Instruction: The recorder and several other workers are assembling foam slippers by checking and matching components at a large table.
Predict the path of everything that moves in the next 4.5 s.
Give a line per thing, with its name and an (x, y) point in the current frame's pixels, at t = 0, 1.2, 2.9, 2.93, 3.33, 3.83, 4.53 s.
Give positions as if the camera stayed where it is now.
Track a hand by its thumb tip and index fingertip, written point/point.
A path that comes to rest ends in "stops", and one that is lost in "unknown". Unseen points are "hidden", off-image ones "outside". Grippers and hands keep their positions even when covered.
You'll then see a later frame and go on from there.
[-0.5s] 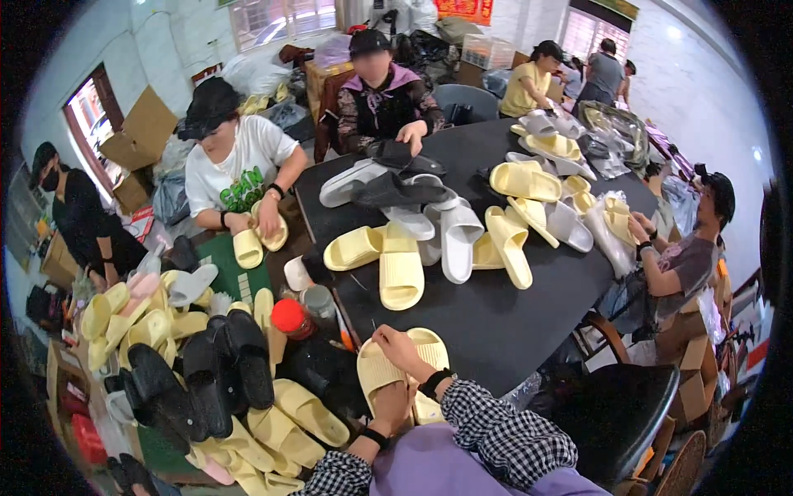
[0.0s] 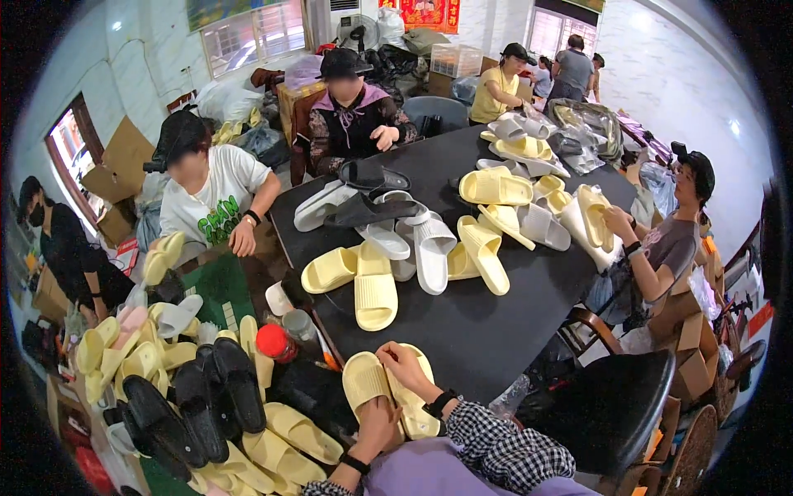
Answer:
thin black plastic tie: hidden (374, 361) (384, 361) (383, 361) (385, 358) (385, 357) (392, 355)
left hand: (400, 410)/(386, 404) (367, 367)/(366, 361) (379, 363)/(377, 359) stops
right hand: (380, 354)/(380, 354) (378, 361)/(374, 356) (390, 358)/(388, 356) (390, 357)/(389, 355) (392, 355)/(392, 352) stops

